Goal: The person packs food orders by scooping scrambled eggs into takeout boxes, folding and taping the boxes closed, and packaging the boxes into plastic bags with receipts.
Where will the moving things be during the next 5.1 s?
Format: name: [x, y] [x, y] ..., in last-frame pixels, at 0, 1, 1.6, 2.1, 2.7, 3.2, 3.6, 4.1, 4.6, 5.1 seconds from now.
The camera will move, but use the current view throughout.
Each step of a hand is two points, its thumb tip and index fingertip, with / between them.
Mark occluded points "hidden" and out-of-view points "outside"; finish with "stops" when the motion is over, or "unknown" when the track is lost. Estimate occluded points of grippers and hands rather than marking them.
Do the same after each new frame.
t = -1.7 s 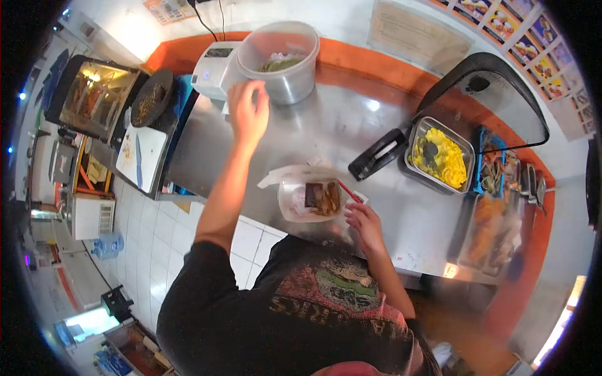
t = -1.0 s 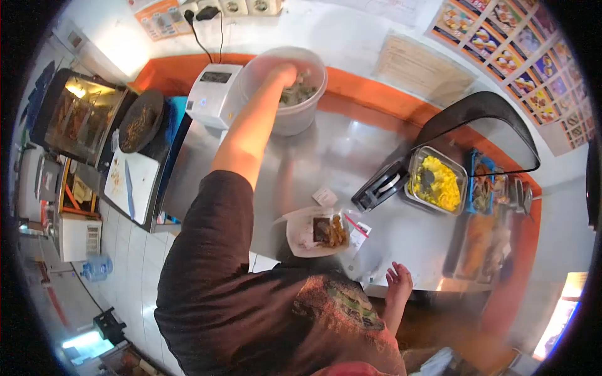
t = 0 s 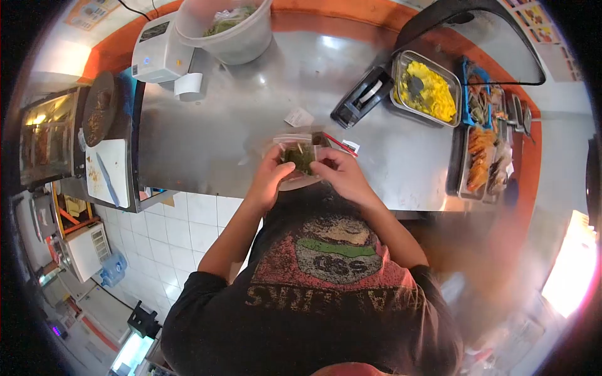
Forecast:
orange Mang Katsu takeout box: [297, 179] [297, 179] [296, 160] [294, 165] [293, 167] [297, 169] [295, 169] [292, 172] [291, 181] [304, 186]
small packet of green sauce: [297, 155] [306, 140] hidden hidden hidden hidden hidden hidden hidden hidden
left hand: [291, 159]/[297, 147] [261, 130]/[232, 107] [268, 173]/[264, 164] [270, 177]/[263, 174] [267, 182]/[265, 167] [279, 198]/[270, 169] [277, 196]/[271, 169] [279, 194]/[272, 171] [287, 181]/[288, 155] [298, 182]/[306, 159]
right hand: [317, 164]/[312, 157] [350, 146]/[356, 128] [328, 162]/[332, 158] [322, 168]/[333, 166] [322, 176]/[330, 152] [318, 190]/[324, 158] [321, 189]/[321, 160] [322, 184]/[320, 162] [322, 178]/[320, 162] [321, 173]/[319, 158]

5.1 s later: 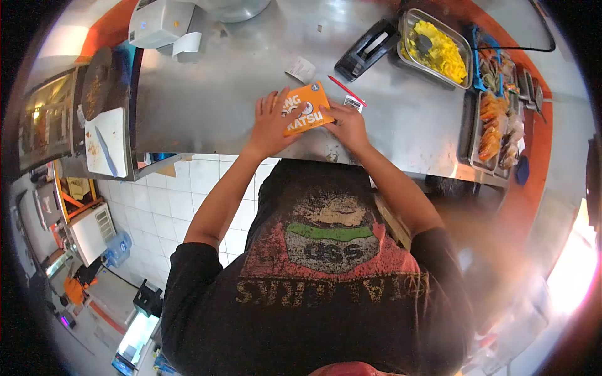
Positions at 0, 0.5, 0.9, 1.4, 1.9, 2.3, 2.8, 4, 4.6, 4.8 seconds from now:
orange Mang Katsu takeout box: [299, 110] [280, 117] [200, 112] [200, 112] [200, 112] [200, 112] [200, 112] [311, 128] [319, 135] [320, 135]
white label backing strip: [187, 44] [187, 44] [188, 41] [217, 79] [221, 107] [229, 117] [235, 71] stops
white printed sticker label: hidden hidden hidden [221, 79] [208, 84] [209, 90] [286, 88] [331, 156] [320, 138] [321, 141]
left hand: [299, 132]/[307, 106] [296, 136]/[304, 119] [196, 40]/[190, 47] [190, 78]/[207, 75] [203, 97]/[205, 97] [206, 103]/[209, 95] [205, 80]/[206, 80] [296, 140]/[315, 115] [300, 138]/[319, 120] [299, 137]/[319, 119]
right hand: [324, 123]/[322, 107] [330, 124]/[320, 110] [321, 109]/[321, 94] [222, 87]/[239, 68] [224, 82]/[226, 70] [211, 100]/[213, 91] [298, 92]/[298, 88] [334, 161]/[336, 162] [324, 143]/[326, 139] [326, 145]/[327, 143]

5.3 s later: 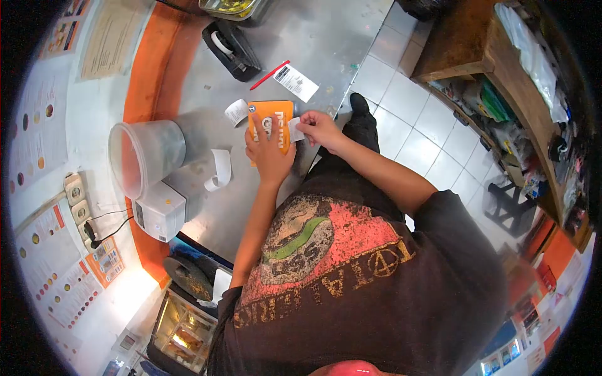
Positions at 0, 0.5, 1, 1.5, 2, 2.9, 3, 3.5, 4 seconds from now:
orange Mang Katsu takeout box: [271, 129] [271, 128] [268, 133] [260, 140] [475, 156] [568, 131] stops
white printed sticker label: [296, 130] [293, 131] [290, 130] [346, 125] [428, 125] [553, 134] hidden hidden hidden
left hand: [291, 146]/[275, 116] [291, 146]/[277, 116] [292, 144]/[277, 117] [284, 149]/[252, 121] [430, 155]/[407, 98] [551, 121]/[553, 110] [551, 118]/[553, 109] [547, 120]/[556, 106] [555, 124]/[558, 103]
right hand: [296, 127]/[299, 125] [290, 130]/[292, 124] [285, 119]/[293, 123] [278, 143]/[282, 129] [431, 137]/[433, 121] [550, 127]/[546, 128] [545, 124]/[541, 122] [563, 180]/[563, 182] [563, 172]/[567, 172]

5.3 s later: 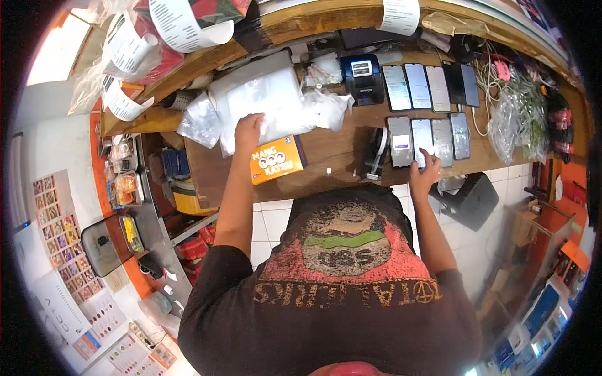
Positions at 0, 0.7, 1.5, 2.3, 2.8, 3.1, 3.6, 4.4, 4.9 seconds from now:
clear plastic bag: hidden hidden [259, 113] [247, 162] [312, 164] [349, 162] [342, 158] [328, 155] [301, 133]
left hand: [258, 120]/[263, 116] [266, 128]/[263, 126] [261, 125]/[261, 125] [235, 178]/[239, 171] [286, 159]/[287, 139] [297, 155]/[307, 133] [303, 142]/[308, 136] [269, 144]/[274, 147] [273, 146]/[270, 147]
right hand: [415, 164]/[420, 150] [409, 184]/[414, 173] [401, 167]/[402, 155] [276, 198]/[263, 177] [296, 192]/[286, 167] [360, 183]/[344, 150] [363, 175]/[338, 152] [372, 140]/[376, 131] [293, 168]/[289, 155]

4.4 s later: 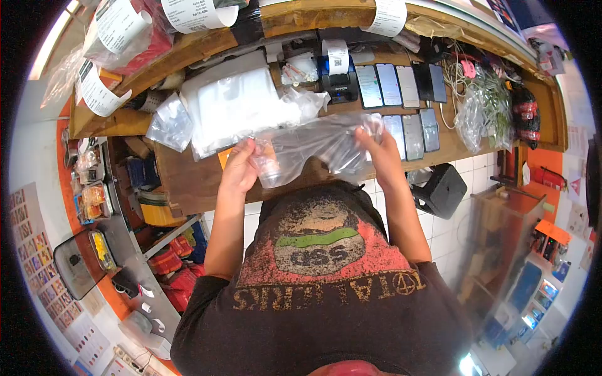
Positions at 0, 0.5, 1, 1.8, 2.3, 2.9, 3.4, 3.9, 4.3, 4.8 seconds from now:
orange Mang Katsu takeout box: [246, 157] [246, 157] [246, 157] [246, 157] [246, 157] [246, 157] [206, 182] [126, 231] [166, 224] [185, 206]
clear plastic bag: [312, 149] [288, 127] [294, 136] [284, 166] [280, 151] [249, 179] [213, 205] [215, 205] [224, 197] [203, 194]
left hand: [251, 141]/[256, 143] [258, 141]/[254, 142] [275, 150]/[272, 146] [239, 153]/[241, 155] [223, 166]/[219, 170] [206, 194]/[202, 189] [180, 221]/[177, 217] [199, 203]/[205, 206] [192, 201]/[198, 198] [166, 207]/[162, 204]
right hand: [356, 133]/[357, 125] [282, 162]/[276, 149] [287, 158]/[285, 148] [318, 157]/[328, 147] [348, 135]/[352, 134] [289, 136]/[288, 133] [249, 172]/[238, 158] [197, 213]/[180, 167] [227, 207]/[198, 194] [245, 201]/[233, 173]

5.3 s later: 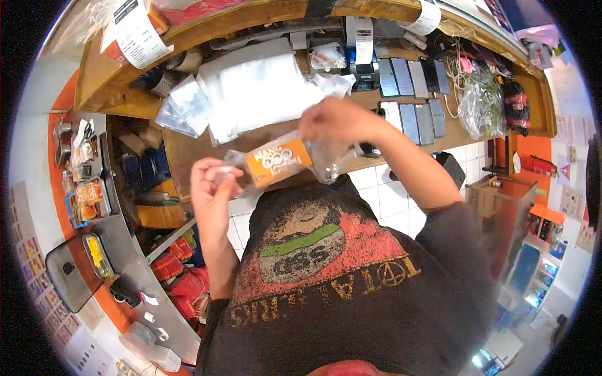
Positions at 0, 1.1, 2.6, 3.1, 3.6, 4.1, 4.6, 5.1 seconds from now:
orange Mang Katsu takeout box: [278, 161] [303, 158] [307, 148] [306, 151] [290, 155] [289, 156] [296, 151] [298, 156]
clear plastic bag: [292, 158] [300, 154] [304, 143] [303, 148] [286, 154] [287, 153] [305, 146] [287, 145]
left hand: [230, 173]/[219, 161] [252, 170]/[229, 139] [320, 172]/[310, 140] [315, 154]/[314, 138] [295, 161]/[291, 146] [296, 161]/[289, 147] [303, 158]/[293, 147] [296, 151]/[292, 141]
right hand: [306, 135]/[304, 134] [273, 173]/[271, 165] [309, 160]/[306, 144] [345, 57]/[340, 54] [334, 57]/[332, 56] [309, 84]/[306, 86] [309, 126]/[307, 123] [296, 150]/[290, 143]

